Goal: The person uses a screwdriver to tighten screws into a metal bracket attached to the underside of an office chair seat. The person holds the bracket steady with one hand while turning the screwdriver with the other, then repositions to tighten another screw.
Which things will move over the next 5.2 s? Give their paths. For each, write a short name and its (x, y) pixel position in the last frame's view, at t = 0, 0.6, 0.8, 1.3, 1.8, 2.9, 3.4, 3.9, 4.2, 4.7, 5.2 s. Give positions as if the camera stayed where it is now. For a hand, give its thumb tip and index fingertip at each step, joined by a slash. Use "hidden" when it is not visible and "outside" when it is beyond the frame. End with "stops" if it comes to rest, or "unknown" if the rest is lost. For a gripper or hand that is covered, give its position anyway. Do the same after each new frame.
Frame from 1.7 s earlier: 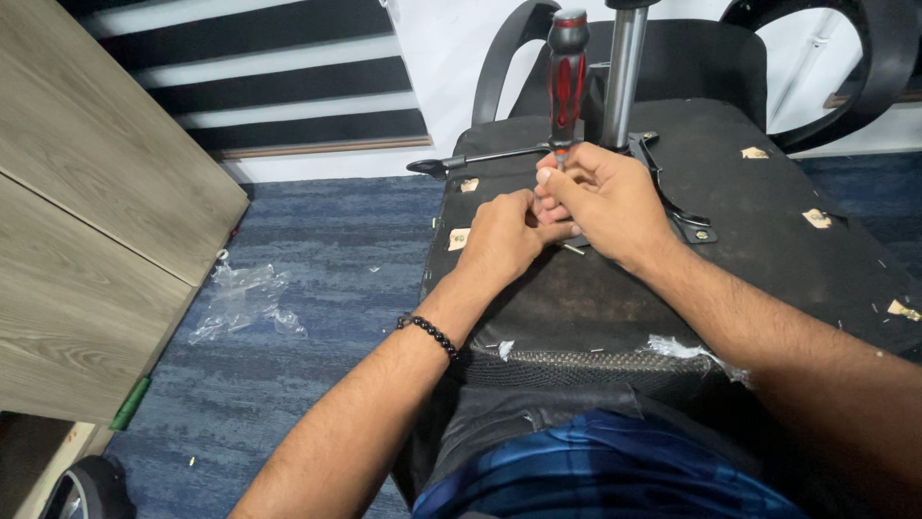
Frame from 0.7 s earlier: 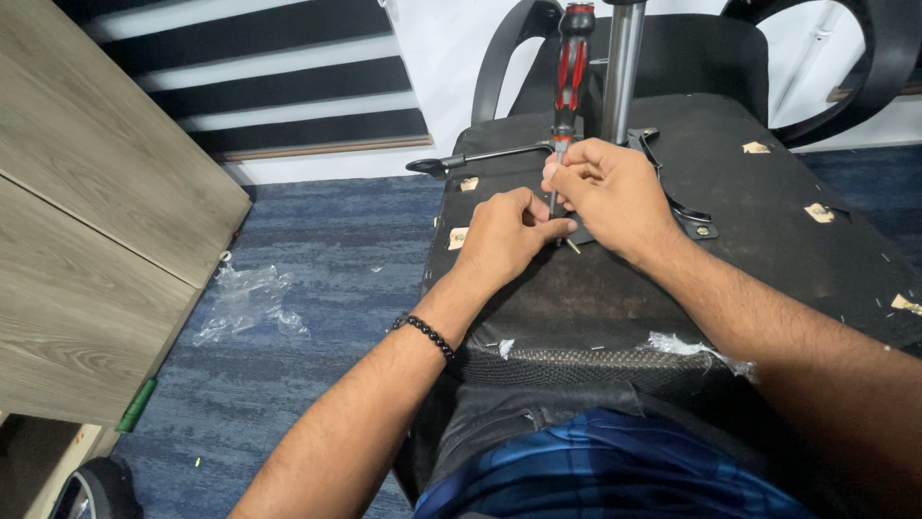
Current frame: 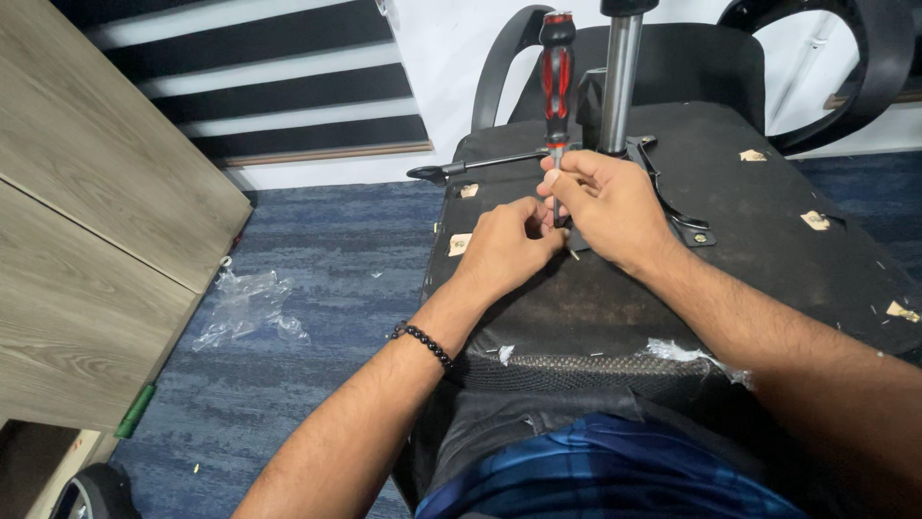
red and black screwdriver: (556, 101) (584, 92) (617, 79) (653, 99) (657, 99) (638, 106) (684, 108) (846, 70) (786, 97) (851, 76) (789, 99)
left hand: (561, 236)/(544, 233) (562, 218)/(550, 215) (573, 225)/(569, 197) (612, 279)/(626, 265) (609, 286)/(612, 256) (638, 283)/(621, 232) (680, 287)/(656, 223) (699, 286)/(679, 230) (698, 291)/(697, 251) (730, 274)/(716, 243) (705, 256)/(708, 238)
right hand: (552, 179)/(542, 169) (564, 163)/(556, 155) (591, 140)/(584, 132) (642, 142)/(642, 130) (647, 133)/(640, 132) (637, 140)/(630, 137) (657, 97)/(664, 121) (876, 51)/(812, 84) (836, 41)/(779, 77) (837, 58)/(825, 76) (858, 60)/(772, 118)

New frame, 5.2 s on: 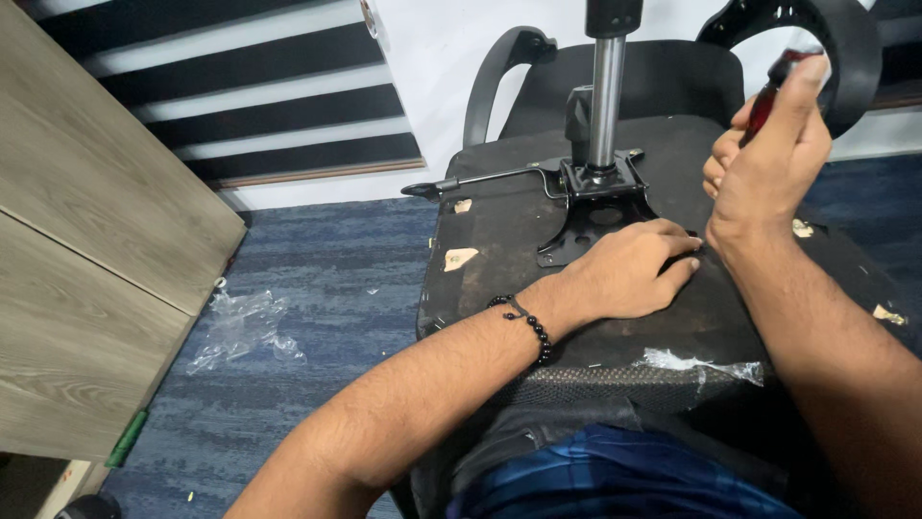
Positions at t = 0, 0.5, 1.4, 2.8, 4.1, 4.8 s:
red and black screwdriver: (762, 115) (747, 113) (715, 111) (718, 121) (719, 120) (686, 133)
left hand: (692, 266)/(694, 248) (698, 264)/(691, 247) (695, 232)/(699, 222) (691, 225)/(702, 218) (696, 227)/(702, 220) (699, 229)/(693, 228)
right hand: (823, 78)/(748, 133) (811, 71)/(734, 139) (769, 44)/(734, 147) (766, 43)/(714, 121) (705, 27)/(718, 84) (653, 42)/(669, 89)

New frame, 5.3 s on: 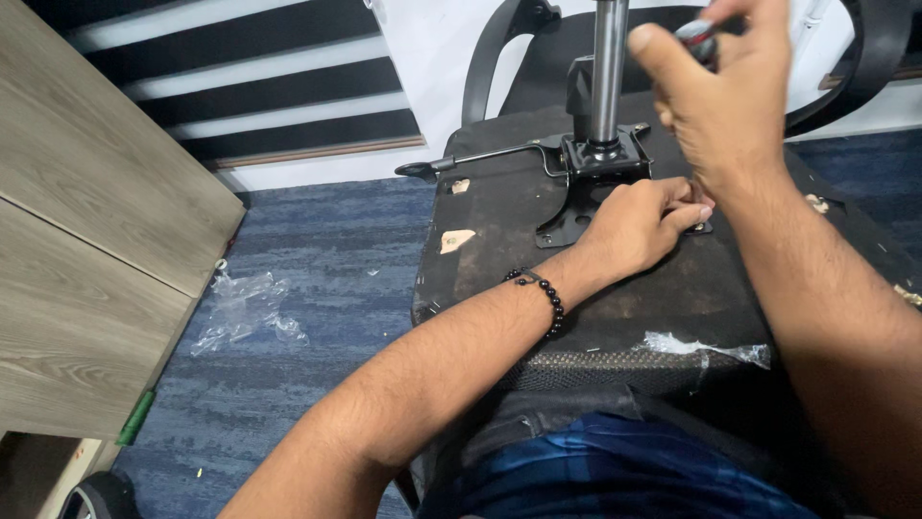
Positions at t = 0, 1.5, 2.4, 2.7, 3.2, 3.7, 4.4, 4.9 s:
red and black screwdriver: (699, 55) (765, 68) (738, 79) (742, 72) (746, 78) (736, 79) (727, 82) (735, 79)
right hand: (649, 41)/(708, 19) (774, 39)/(762, 59) (776, 43)/(749, 64) (771, 36)/(759, 58) (805, 40)/(733, 72) (793, 45)/(726, 74) (779, 40)/(717, 72) (789, 44)/(715, 81)

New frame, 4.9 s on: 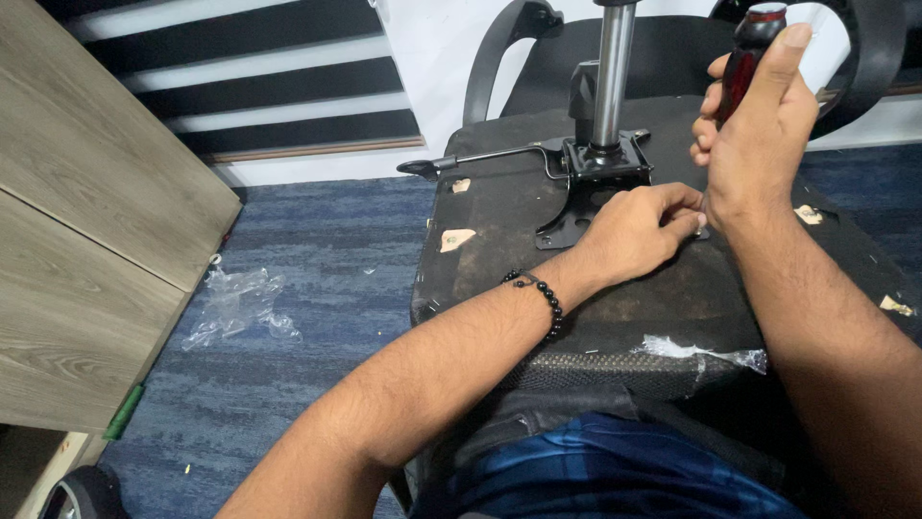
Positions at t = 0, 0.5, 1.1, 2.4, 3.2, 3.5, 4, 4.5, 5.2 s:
red and black screwdriver: (736, 87) (742, 83) (739, 83) (761, 82) (728, 89) (749, 76) (733, 84) stops
right hand: (790, 54)/(717, 88) (803, 49)/(730, 86) (796, 50)/(725, 91) (749, 49)/(755, 72) (776, 58)/(725, 84) (728, 52)/(759, 74) (777, 53)/(741, 79) (784, 51)/(719, 84) (779, 53)/(714, 84)

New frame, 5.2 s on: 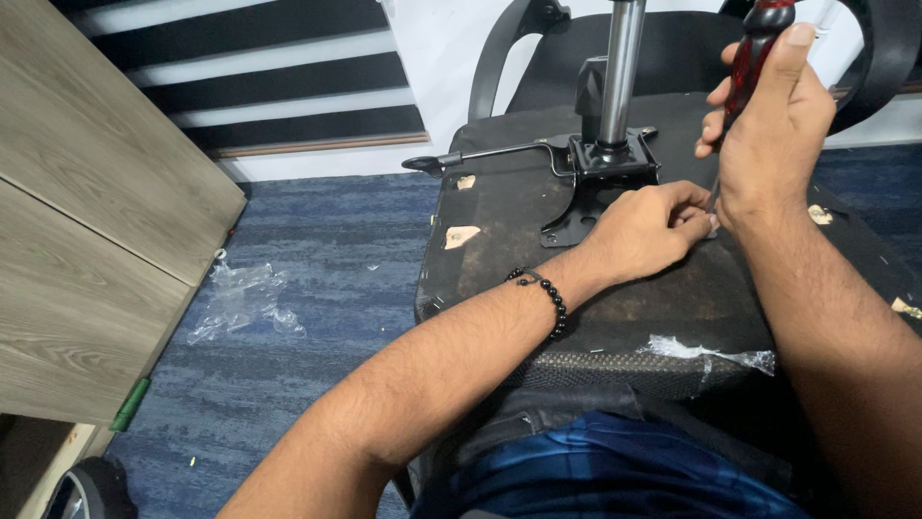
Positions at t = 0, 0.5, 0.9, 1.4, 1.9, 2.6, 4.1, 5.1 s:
right hand: (794, 49)/(726, 80) (805, 49)/(747, 78) (800, 56)/(755, 79) (775, 50)/(750, 79) (798, 54)/(753, 82) (771, 46)/(762, 69) (780, 49)/(752, 79) (763, 42)/(731, 81)

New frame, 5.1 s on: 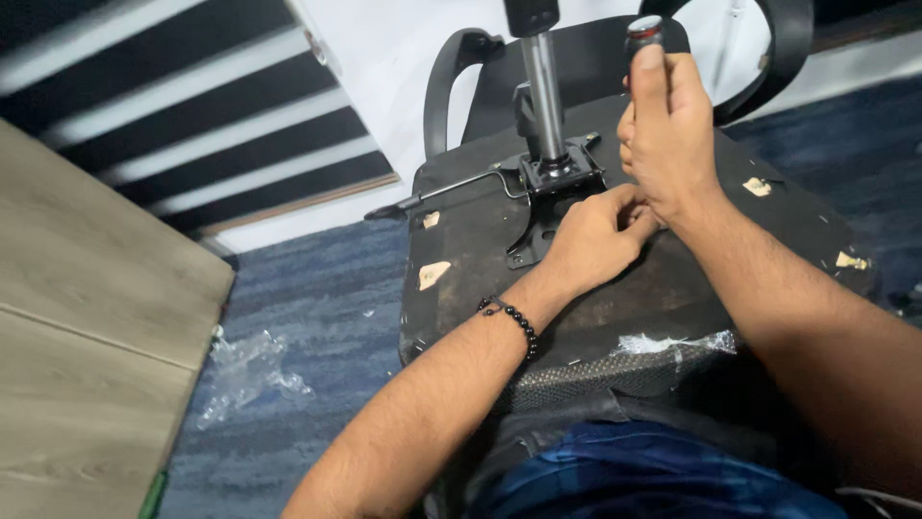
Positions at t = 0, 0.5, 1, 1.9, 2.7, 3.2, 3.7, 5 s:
red and black screwdriver: (640, 79) (646, 71) (656, 64) (655, 78) (650, 84) (644, 84) (644, 84) (653, 82)
right hand: (648, 53)/(635, 87) (643, 53)/(630, 104) (661, 48)/(643, 105) (668, 50)/(647, 106) (677, 53)/(650, 94) (674, 53)/(637, 99) (674, 55)/(649, 86) (684, 50)/(660, 75)

